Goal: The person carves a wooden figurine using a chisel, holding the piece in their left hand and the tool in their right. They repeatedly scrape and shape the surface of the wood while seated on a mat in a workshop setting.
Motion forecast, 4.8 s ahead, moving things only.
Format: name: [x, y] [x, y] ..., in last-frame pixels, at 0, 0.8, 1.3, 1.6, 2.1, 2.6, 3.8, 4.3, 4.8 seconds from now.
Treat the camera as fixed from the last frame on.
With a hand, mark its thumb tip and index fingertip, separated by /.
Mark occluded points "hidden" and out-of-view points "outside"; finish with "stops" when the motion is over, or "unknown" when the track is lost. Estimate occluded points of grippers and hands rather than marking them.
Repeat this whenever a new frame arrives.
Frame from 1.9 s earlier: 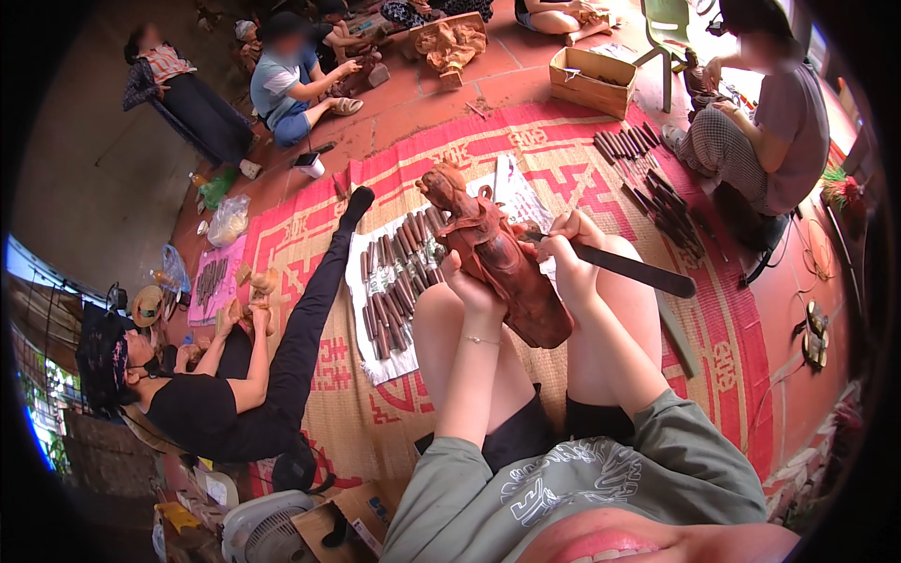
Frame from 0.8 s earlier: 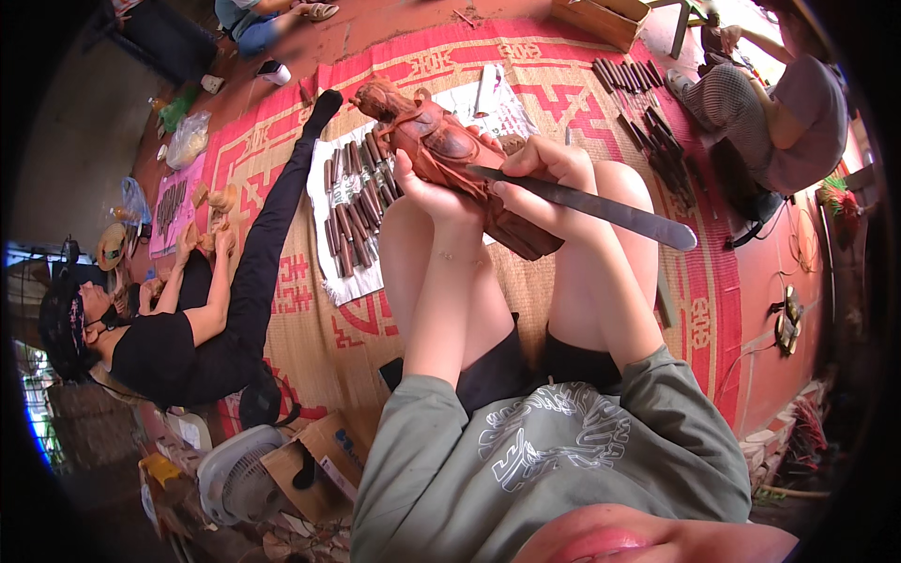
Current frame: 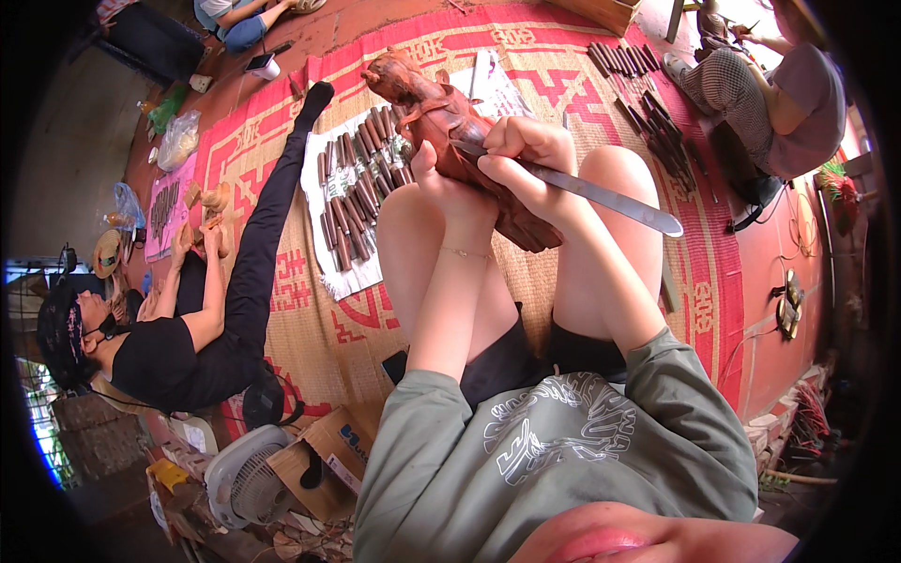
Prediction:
reddish-brown wooden figurine: [459, 144] [459, 143] [461, 142] [465, 142] [462, 146] [463, 147] [479, 161] [485, 159] [491, 160]
long flat metal chisel: [572, 184] [568, 189] [564, 190] [574, 193] [559, 194] [571, 195] [501, 44] [510, 44] [496, 50]
left hand: [411, 146]/[452, 103] [406, 142]/[450, 101] [403, 139]/[450, 101] [407, 137]/[451, 100] [414, 130]/[448, 101] [415, 130]/[448, 103] [423, 122]/[455, 109] [436, 118]/[475, 108] [441, 116]/[479, 106]
right hand: [486, 163]/[513, 169] [482, 161]/[509, 170] [482, 163]/[501, 163] [489, 171]/[505, 169] [480, 169]/[496, 159] [481, 168]/[500, 163] [465, 114]/[469, 107] [460, 112]/[469, 106] [465, 119]/[450, 95]

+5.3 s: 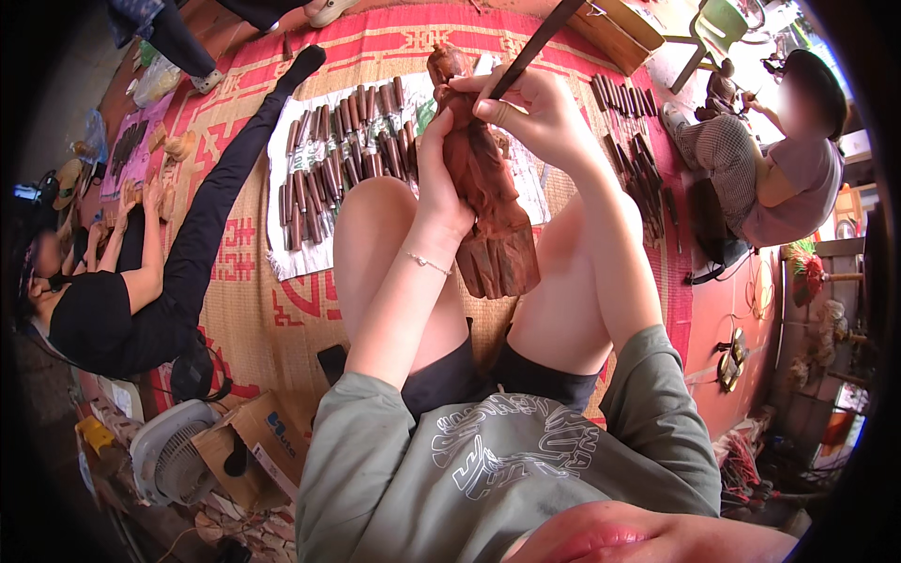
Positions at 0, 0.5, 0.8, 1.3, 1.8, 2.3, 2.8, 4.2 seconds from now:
long flat metal chisel: [527, 53] [563, 56] [539, 55] [529, 54] [564, 64] [554, 51] [561, 53] [526, 55]
left hand: [436, 113]/[479, 114] [440, 105]/[486, 98] [444, 109]/[486, 103] [442, 111]/[493, 102] [441, 105]/[488, 89] [447, 108]/[488, 101] stops

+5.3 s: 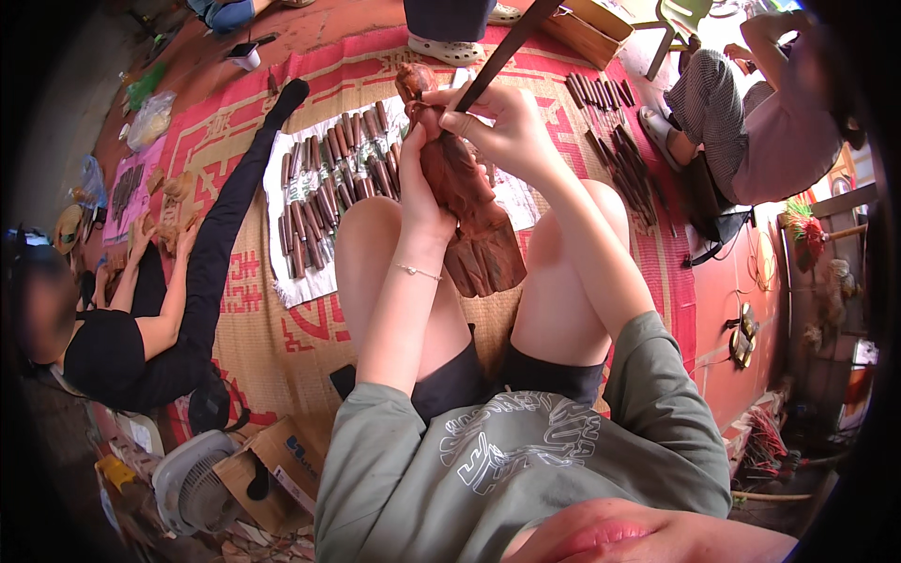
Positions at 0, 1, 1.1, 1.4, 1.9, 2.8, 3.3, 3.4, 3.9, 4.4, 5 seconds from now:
long flat metal chisel: [501, 55] [501, 59] [501, 57] [496, 55] [517, 59] [468, 66] [476, 66] [496, 54] [503, 58] stops
right hand: [442, 123]/[433, 98] [446, 125]/[436, 99] [446, 124]/[436, 99] [453, 116]/[440, 94] [453, 129]/[435, 107] [439, 144]/[430, 122] [439, 135]/[431, 108] [443, 116]/[439, 93] [444, 116]/[435, 96] [448, 125]/[435, 104] [449, 131]/[440, 114]

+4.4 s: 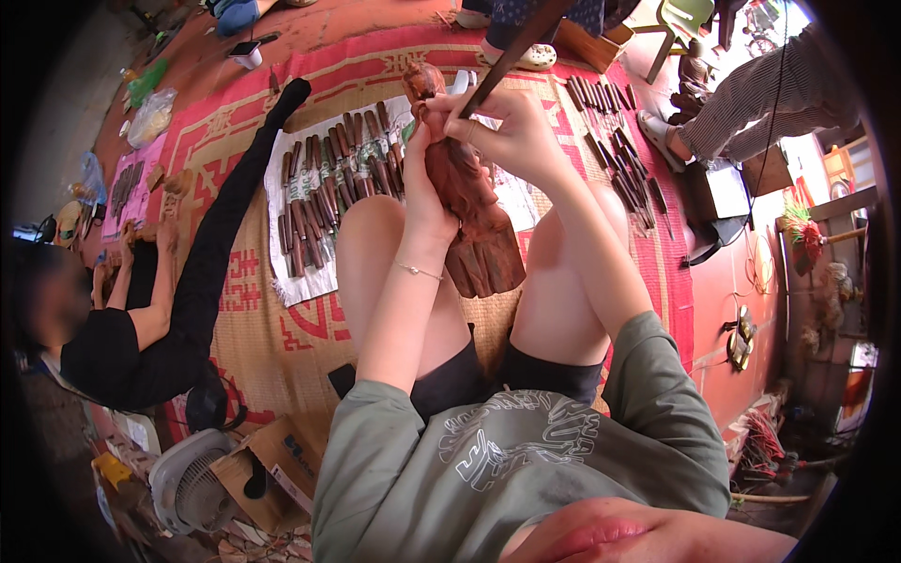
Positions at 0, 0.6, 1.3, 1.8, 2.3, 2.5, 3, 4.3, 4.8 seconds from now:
long flat metal chisel: [507, 61] [505, 62] [490, 67] [514, 62] [517, 70] [504, 73] [486, 72] [517, 66] [578, 80]
left hand: [420, 131]/[461, 118] [417, 124]/[462, 115] [397, 124]/[458, 111] [410, 129]/[457, 106] [404, 128]/[450, 105] [403, 131]/[447, 112] [406, 129]/[451, 108] [414, 126]/[459, 105] [394, 130]/[458, 123]
right hand: [451, 125]/[438, 104] [452, 131]/[443, 113] [446, 136]/[437, 116] [445, 125]/[442, 111] [441, 132]/[439, 119] [441, 153]/[433, 131] [443, 144]/[438, 118] [451, 132]/[444, 109] [481, 105]/[476, 95]

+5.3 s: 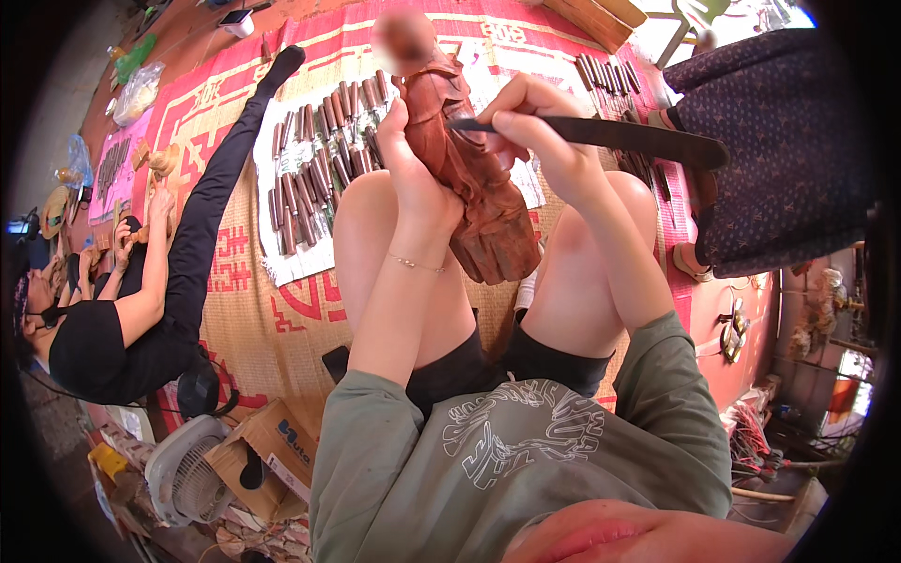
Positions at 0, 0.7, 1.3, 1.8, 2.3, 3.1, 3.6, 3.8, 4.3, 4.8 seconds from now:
reddish-brown wooden figurine: [459, 152] [455, 147] [421, 146] [424, 143] [448, 148] [477, 164] [466, 170] [452, 172] [455, 176] [464, 167]
long flat metal chisel: [591, 132] [582, 143] [607, 131] [592, 150] [583, 144] [492, 54] [477, 76] [457, 73] [459, 73] [528, 66]
left hand: [386, 102]/[444, 85] [396, 99]/[439, 78] [341, 121]/[370, 89] [345, 132]/[374, 92] [383, 122]/[420, 97] [427, 123]/[465, 111] [426, 116]/[457, 97] [416, 117]/[450, 100] [409, 118]/[447, 105] [418, 118]/[467, 114]
right hand: [501, 117]/[492, 122] [497, 148]/[489, 147] [514, 119]/[511, 116] [499, 139]/[498, 125] [491, 120]/[491, 106] [457, 140]/[451, 107] [457, 144]/[450, 128] [447, 149]/[434, 119] [444, 141]/[434, 111] [471, 129]/[457, 95]

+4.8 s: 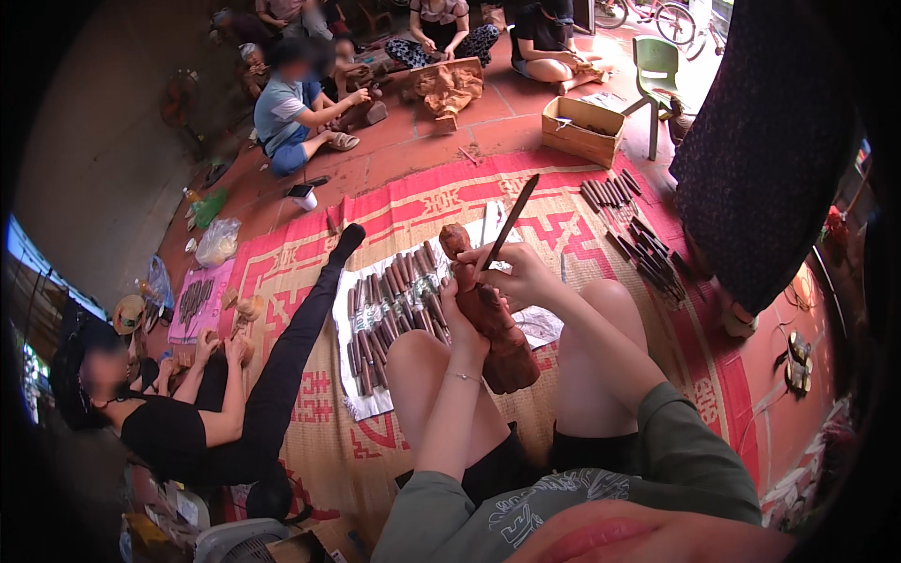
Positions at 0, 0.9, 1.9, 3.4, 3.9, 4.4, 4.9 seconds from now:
long flat metal chisel: [508, 227] [498, 233] [540, 252] [497, 230] [484, 221] [490, 221] [501, 219]
left hand: [449, 280]/[482, 271] [437, 279]/[470, 261] [427, 284]/[460, 273] [429, 282]/[457, 264] [434, 282]/[463, 262] [436, 281]/[466, 259] [449, 279]/[476, 267]
right hand: [482, 281]/[468, 261] [474, 281]/[468, 270] [485, 263]/[484, 255] [468, 290]/[469, 282] [462, 284]/[461, 274] [464, 279]/[460, 271] [476, 281]/[474, 275]

